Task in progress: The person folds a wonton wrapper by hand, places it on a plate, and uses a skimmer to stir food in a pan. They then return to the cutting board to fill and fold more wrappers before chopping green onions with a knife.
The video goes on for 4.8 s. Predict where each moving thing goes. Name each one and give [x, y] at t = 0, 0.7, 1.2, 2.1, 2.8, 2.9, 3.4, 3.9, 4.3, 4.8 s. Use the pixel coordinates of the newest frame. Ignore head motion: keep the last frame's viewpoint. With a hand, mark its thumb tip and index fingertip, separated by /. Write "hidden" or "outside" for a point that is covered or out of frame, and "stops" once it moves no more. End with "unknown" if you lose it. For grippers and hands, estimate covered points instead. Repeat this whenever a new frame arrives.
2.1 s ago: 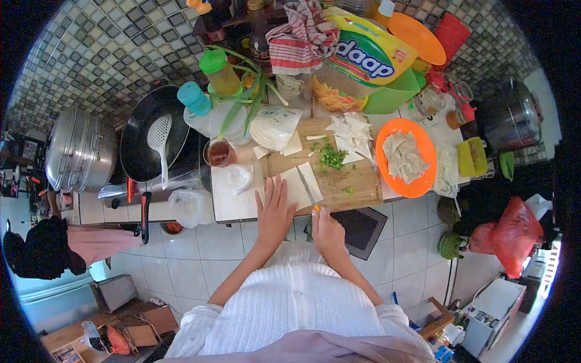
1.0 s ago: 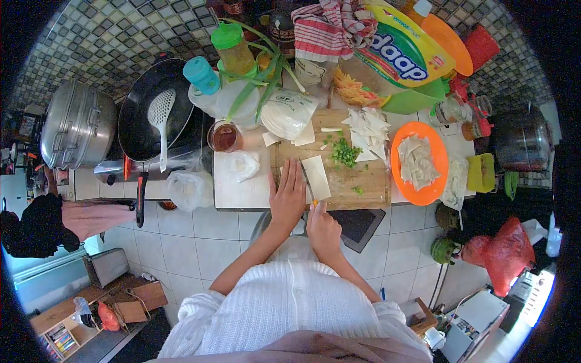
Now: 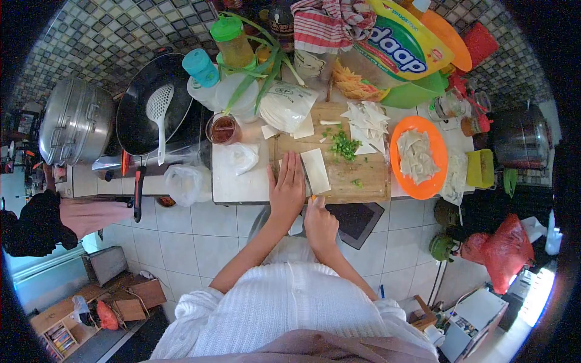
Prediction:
knife with orange handle: [308, 181] [311, 191] [320, 213] [331, 150] [368, 125] [366, 141] [314, 182] [312, 182] [308, 175] [318, 201]
stack of wonton wrappers: [304, 174] [304, 174] [298, 179] [272, 191] [305, 172] [304, 171] [307, 169] stops
rectangular stack of wonton wrappers: hidden hidden [315, 174] [316, 173] [334, 134] stops
left hand: [301, 178]/[296, 158] [301, 177]/[296, 158] [299, 181]/[291, 157] [268, 185]/[267, 183] [293, 173]/[290, 165] [285, 179]/[280, 167] [298, 185]/[293, 164] [301, 182]/[297, 161] stops
right hand: [309, 203]/[319, 206] [311, 212]/[321, 215] [326, 235]/[335, 238] [323, 172]/[336, 171] [358, 142]/[358, 147] [358, 161]/[356, 166] [318, 206]/[326, 205] [315, 206]/[323, 205] [313, 196]/[320, 203] [322, 225]/[329, 229]

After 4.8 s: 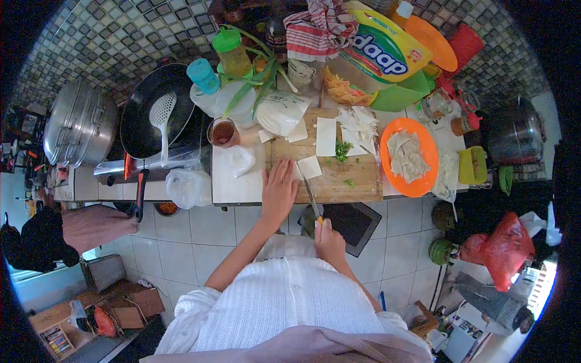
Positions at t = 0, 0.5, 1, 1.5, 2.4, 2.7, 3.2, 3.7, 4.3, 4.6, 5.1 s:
knife with orange handle: [312, 201] [342, 189] [356, 185] [361, 184] [322, 181] [319, 173] [314, 171] [312, 171] [312, 169] [315, 176] [319, 187]
stack of wonton wrappers: [302, 170] [311, 169] [309, 148] [323, 115] [304, 133] stops
rectangular stack of wonton wrappers: [326, 137] [326, 137] [326, 137] [326, 137] [326, 137] [310, 157] stops
left hand: [297, 183]/[292, 162] [306, 177]/[304, 170] [310, 154]/[301, 142] [329, 125]/[329, 115] [288, 184]/[284, 171] [303, 177]/[298, 158] [285, 171]/[282, 155] [302, 174]/[297, 155] stops
right hand: [317, 223]/[324, 227] [344, 214]/[344, 219] [358, 210]/[357, 214] [363, 209]/[362, 214] [327, 204]/[333, 206] [328, 194]/[334, 194] [321, 194]/[329, 192] [320, 192]/[328, 193] [319, 187]/[327, 190] [321, 194]/[329, 199] [323, 208]/[333, 209]

